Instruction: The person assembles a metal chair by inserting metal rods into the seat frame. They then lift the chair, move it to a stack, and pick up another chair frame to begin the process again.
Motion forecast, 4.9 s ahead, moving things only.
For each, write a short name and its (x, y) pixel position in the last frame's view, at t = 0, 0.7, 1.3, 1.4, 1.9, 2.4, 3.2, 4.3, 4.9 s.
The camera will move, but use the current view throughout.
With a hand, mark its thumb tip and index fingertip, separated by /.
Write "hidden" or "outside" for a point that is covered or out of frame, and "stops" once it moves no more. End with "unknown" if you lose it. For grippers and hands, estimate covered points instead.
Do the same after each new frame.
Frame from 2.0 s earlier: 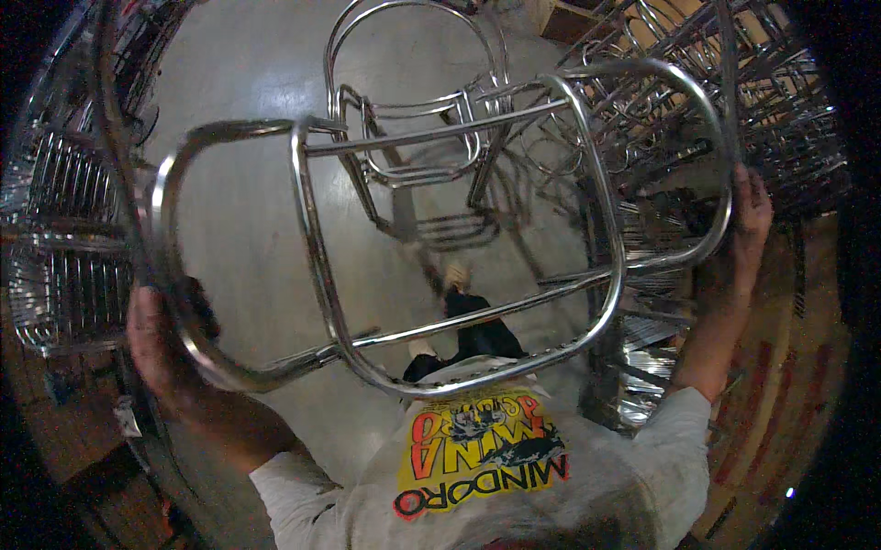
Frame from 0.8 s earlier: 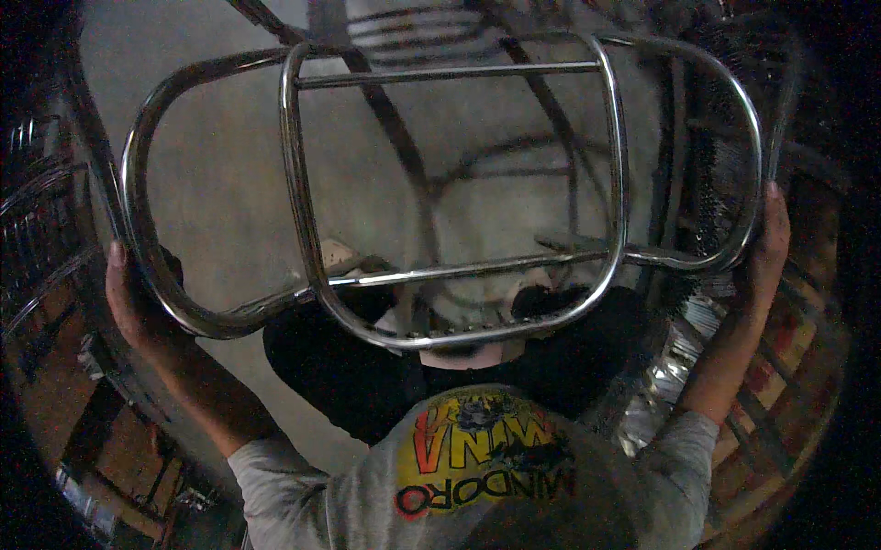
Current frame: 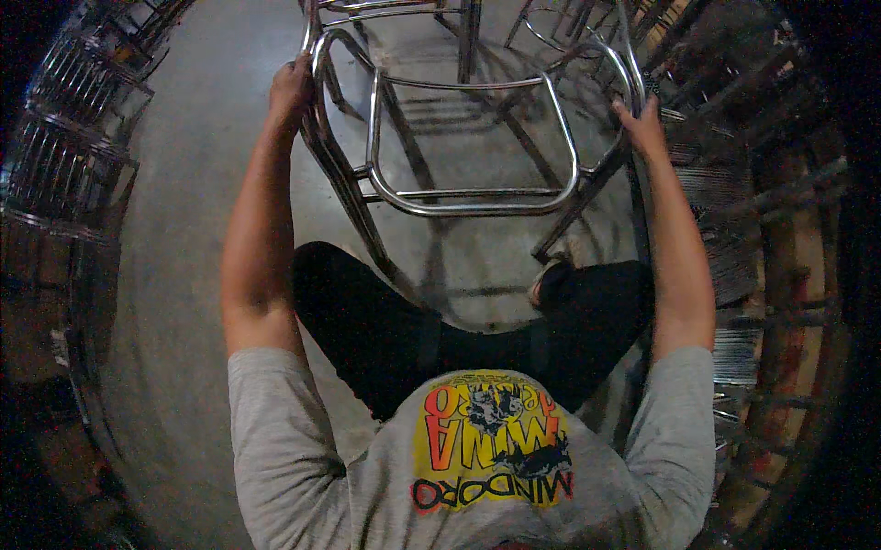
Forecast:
chrome tubular chair frame: (468, 110) (463, 110) (442, 70) (442, 70) (449, 71) (436, 74) (433, 75) (421, 76) (415, 74)
short metal rod: hidden hidden (251, 261) (207, 194) outside outside outside outside outside
left hand: (306, 54)/(310, 79) (317, 283)/(308, 292) (247, 252)/(250, 256) (212, 193)/(217, 190) (318, 48)/(288, 36) (312, 72)/(285, 52) (306, 82)/(277, 58) (299, 89)/(273, 66) (302, 80)/(273, 54)
right hand: (613, 102)/(650, 90) (635, 133)/(665, 114) (516, 117)/(532, 80) (387, 135)/(386, 88) (412, 2)/(412, 11) outside outside outside outside

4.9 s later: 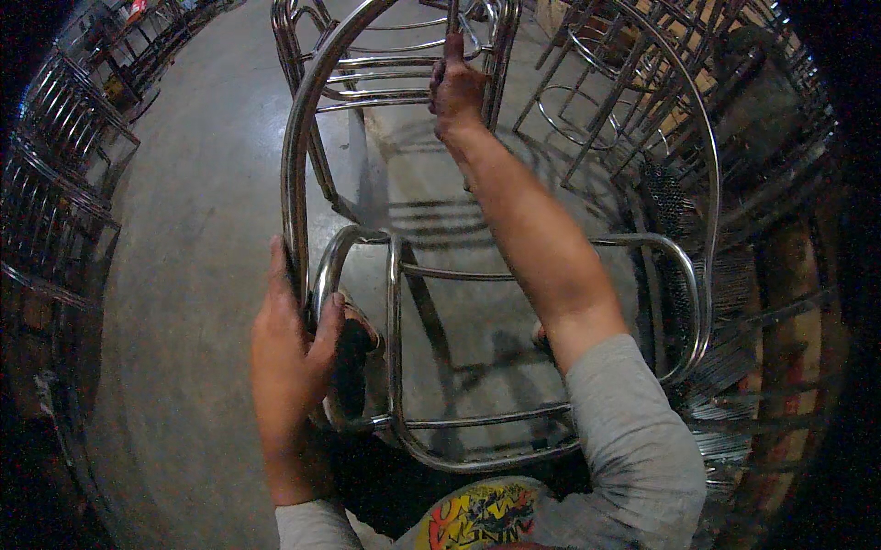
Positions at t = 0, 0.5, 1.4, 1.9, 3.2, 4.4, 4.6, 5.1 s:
chrome tubular chair frame: (485, 272) (492, 272) (494, 272) (495, 271) (494, 282) (485, 278) (486, 273) (546, 291)
short metal rod: (453, 34) (460, 36) (476, 41) (473, 30) (435, 53) (412, 42) (401, 43) (483, 150)
left hand: (333, 299)/(278, 238) (332, 297)/(281, 240) (334, 291)/(280, 236) (332, 295)/(279, 238) (334, 295)/(285, 241) (335, 295)/(282, 237) (336, 298)/(283, 241) (412, 311)/(374, 243)
right hand: (450, 37)/(437, 71) (456, 45)/(452, 84) (477, 44)/(480, 79) (472, 35)/(483, 66) (447, 72)/(445, 104) (416, 49)/(410, 93) (402, 52)/(386, 99) (471, 167)/(466, 170)

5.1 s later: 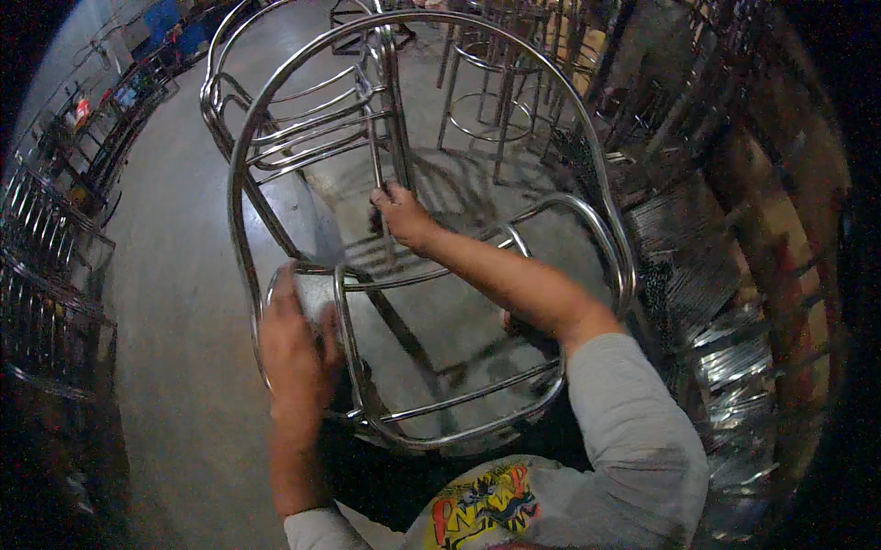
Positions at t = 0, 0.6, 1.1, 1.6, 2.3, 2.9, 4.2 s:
chrome tubular chair frame: (434, 268) (453, 259) (455, 248) (459, 241) (459, 237) (456, 242) (426, 263)
short metal rod: (379, 179) (461, 116) (471, 87) (470, 87) (467, 83) (470, 85) (495, 114)
left hand: (328, 306)/(288, 264) (462, 141)/(452, 126) (470, 104)/(458, 109) (463, 105)/(467, 114) (470, 98)/(459, 111) (482, 98)/(473, 120) (485, 136)/(483, 130)
right hand: (371, 195)/(372, 199) (503, 92)/(518, 81) (541, 74)/(553, 82) (543, 78)/(557, 84) (541, 80)/(557, 80) (541, 81)/(559, 73) (569, 75)/(588, 70)

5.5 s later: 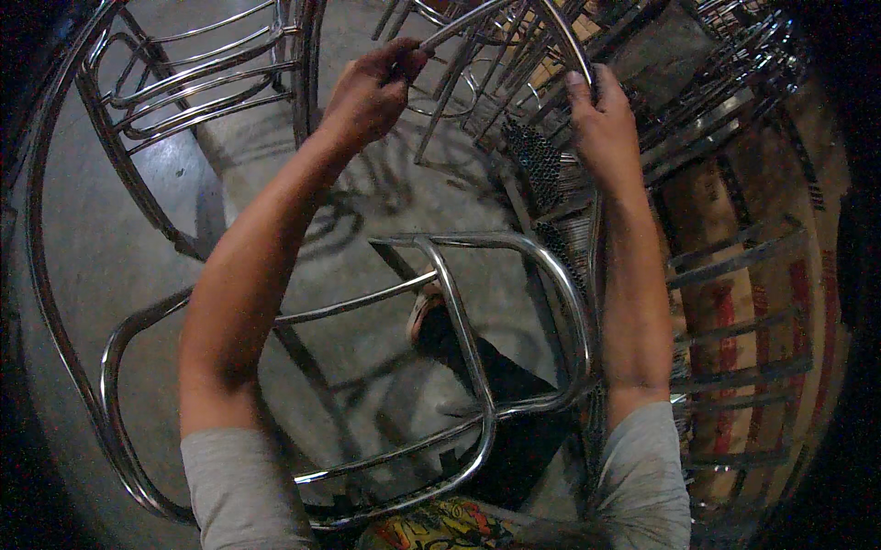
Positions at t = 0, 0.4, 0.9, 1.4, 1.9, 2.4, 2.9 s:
short metal rod: (443, 34) (469, 45) (488, 56) (414, 43) (383, 10) (427, 31) (462, 32)
left hand: (420, 56)/(417, 47) (455, 61)/(452, 83) (483, 75)/(478, 103) (397, 65)/(385, 78) (359, 35)/(347, 32) (405, 52)/(390, 83) (461, 50)/(448, 79)

